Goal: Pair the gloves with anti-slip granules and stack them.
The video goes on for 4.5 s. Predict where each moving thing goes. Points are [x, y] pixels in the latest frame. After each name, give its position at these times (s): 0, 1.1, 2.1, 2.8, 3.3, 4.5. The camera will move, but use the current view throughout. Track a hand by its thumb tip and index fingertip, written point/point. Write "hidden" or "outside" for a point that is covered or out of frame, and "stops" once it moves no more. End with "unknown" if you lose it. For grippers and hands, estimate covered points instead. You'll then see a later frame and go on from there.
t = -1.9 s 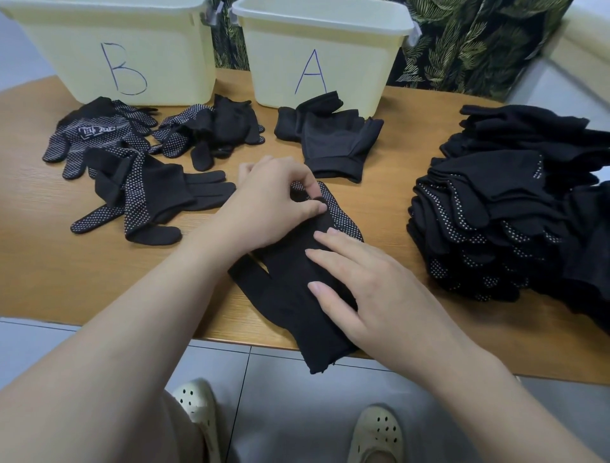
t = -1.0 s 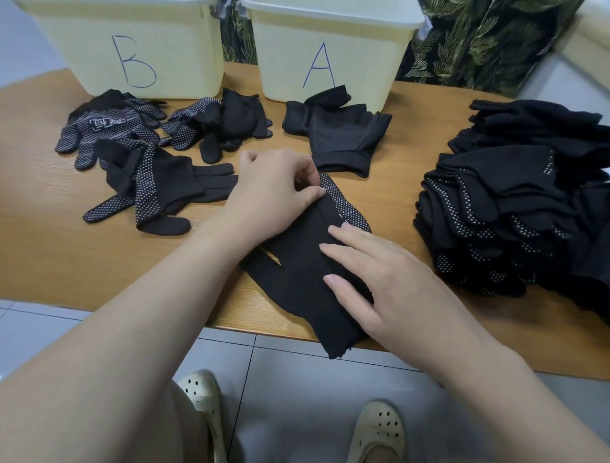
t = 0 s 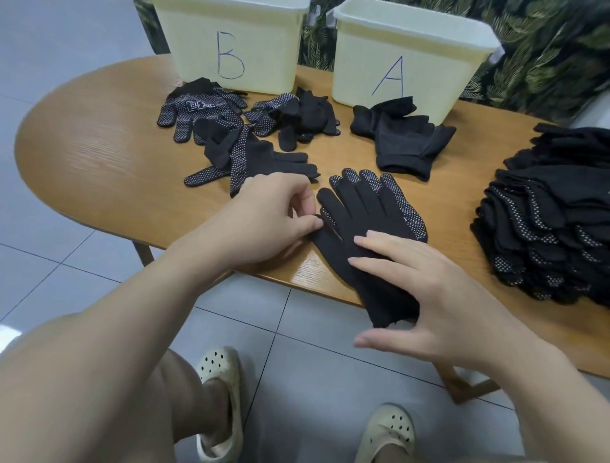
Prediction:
black glove with grip dots: [367, 239] [383, 239] [370, 222] [368, 229] [374, 219] [366, 212]
left hand: [323, 216]/[309, 217] [380, 276]/[362, 272] [338, 220]/[326, 238] [350, 280]/[321, 270] [356, 233]/[347, 247] [352, 198]/[329, 201]
right hand: [357, 335]/[352, 259] [387, 261]/[394, 256] [397, 249]/[404, 247] [393, 250]/[398, 250] [391, 232]/[408, 212] [383, 213]/[392, 202]

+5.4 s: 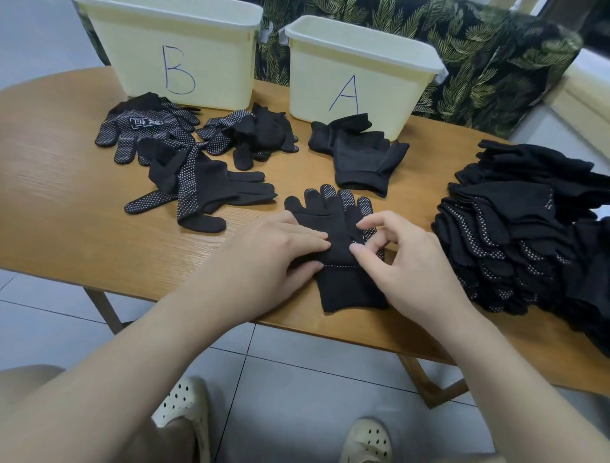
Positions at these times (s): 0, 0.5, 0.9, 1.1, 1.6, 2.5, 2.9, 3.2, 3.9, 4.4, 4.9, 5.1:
black glove with grip dots: [335, 237] [340, 231] [341, 208] [338, 192] [348, 245] [413, 225] [489, 195] [488, 193] [488, 206] [473, 220] [511, 195] [511, 195]
left hand: [317, 266]/[326, 247] [332, 245]/[320, 241] [328, 209]/[331, 210] [325, 206]/[340, 201] [340, 194]/[338, 153] [433, 198]/[435, 192] [519, 183]/[485, 187] [513, 183]/[479, 182] [501, 189]/[480, 158] [493, 236]/[508, 196] [304, 227]/[299, 184] [225, 242]/[216, 197]
right hand: [353, 245]/[357, 229] [363, 227]/[377, 232] [336, 214]/[322, 234] [334, 192]/[337, 228] [371, 226]/[360, 230] [461, 230]/[450, 213] [561, 184]/[546, 181] [554, 179]/[545, 186] [561, 193]/[589, 172] [523, 237]/[517, 199] [455, 225]/[434, 187] [305, 252]/[305, 212]

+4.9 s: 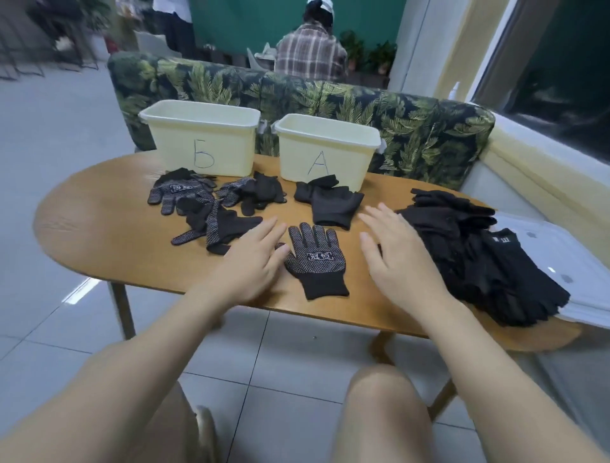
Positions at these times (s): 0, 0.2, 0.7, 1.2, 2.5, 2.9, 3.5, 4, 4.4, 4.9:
black glove with grip dots: [232, 225] [232, 225] [229, 221] [230, 223] [266, 216] [284, 220] [286, 229] [290, 218] [287, 219] [311, 235]
left hand: [285, 245]/[283, 220] [236, 258]/[229, 231] [233, 237]/[223, 218] [228, 226]/[226, 222] [251, 217]/[255, 203] [258, 227]/[263, 223] [260, 230]/[264, 223] [272, 260]/[281, 239] [240, 206]/[265, 228] [297, 248]/[310, 245]
right hand: [364, 233]/[359, 215] [285, 258]/[286, 236] [254, 245]/[267, 225] [247, 257]/[262, 236] [279, 200]/[275, 193] [306, 194]/[303, 187] [309, 204]/[305, 200] [312, 194]/[309, 183] [315, 193]/[312, 190] [313, 190]/[312, 188]

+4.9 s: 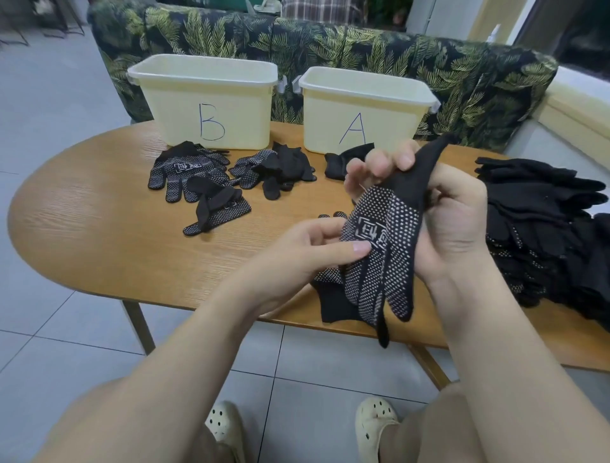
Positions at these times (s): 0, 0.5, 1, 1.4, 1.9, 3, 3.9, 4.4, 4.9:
black glove with grip dots: [386, 234] [329, 210] [259, 231] [244, 251] [253, 259] [266, 249] [266, 268] stops
black glove with grip dots: [216, 205] [216, 205] [216, 205] [216, 205] [216, 205] [221, 197] [211, 208] [222, 232] [228, 220]
left hand: [361, 250]/[373, 244] [309, 211]/[313, 201] [244, 242]/[247, 233] [223, 257]/[221, 248] [243, 249]/[241, 228] [231, 209]/[220, 196] [182, 162]/[196, 184] [210, 191]/[200, 241] [211, 192]/[227, 199]
right hand: [398, 168]/[402, 167] [356, 186]/[343, 181] [288, 203]/[277, 179] [274, 219]/[264, 208] [306, 212]/[296, 208] [270, 213]/[277, 206] [230, 195]/[231, 191] [245, 217]/[244, 212] [241, 223]/[256, 196]

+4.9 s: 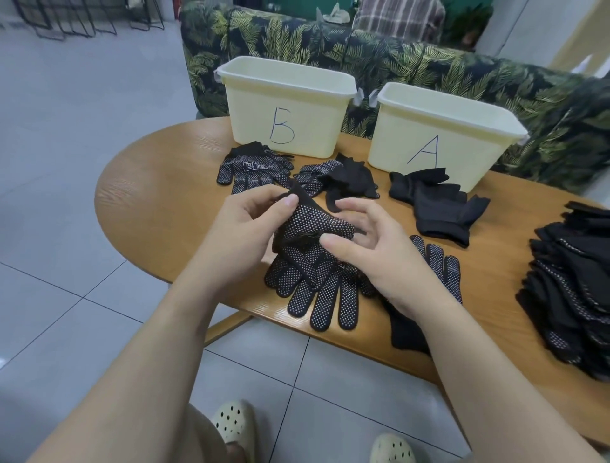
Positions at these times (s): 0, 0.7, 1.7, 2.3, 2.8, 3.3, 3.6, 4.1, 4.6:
black glove with grip dots: [310, 234] [329, 239] [369, 211] [357, 229] [344, 245] [337, 243] [323, 228] [341, 235] [337, 242]
left hand: [292, 201]/[304, 209] [315, 227]/[315, 233] [344, 244]/[347, 225] [349, 228]/[360, 228] [352, 213]/[377, 238] [357, 216]/[363, 219] [325, 197]/[316, 205] [316, 215]/[318, 223] [311, 235]/[304, 241]
right hand: [318, 237]/[331, 210] [343, 214]/[341, 201] [395, 168]/[389, 149] [391, 179]/[392, 175] [373, 190]/[374, 199] [359, 192]/[347, 202] [357, 169]/[325, 204] [362, 195]/[348, 199] [359, 210]/[348, 210]

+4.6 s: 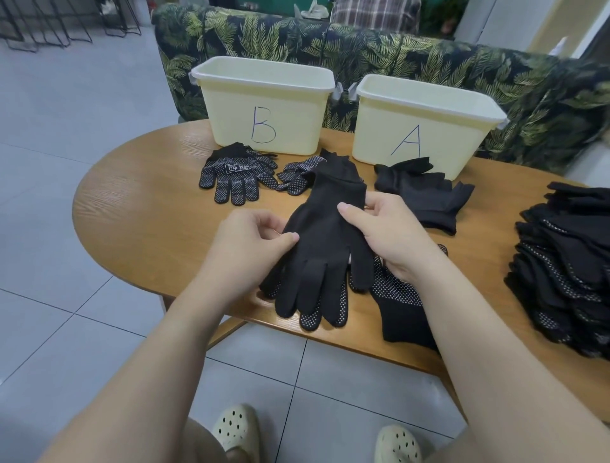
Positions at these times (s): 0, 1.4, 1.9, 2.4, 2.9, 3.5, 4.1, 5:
black glove with grip dots: [322, 239] [320, 256] [315, 255] [326, 260] [329, 263] [327, 260] [323, 262] [309, 255]
left hand: [295, 233]/[289, 240] [285, 248]/[280, 253] [279, 252]/[276, 249] [311, 231]/[339, 222] [325, 249]/[333, 221] [323, 249]/[326, 218] [318, 245]/[325, 218] [319, 254]/[312, 217]
right hand: [343, 204]/[332, 206] [345, 217]/[348, 219] [350, 252]/[370, 263] [357, 262]/[366, 276] [360, 262]/[369, 269] [339, 312]/[330, 297] [332, 312]/[337, 316] [318, 313]/[315, 302]

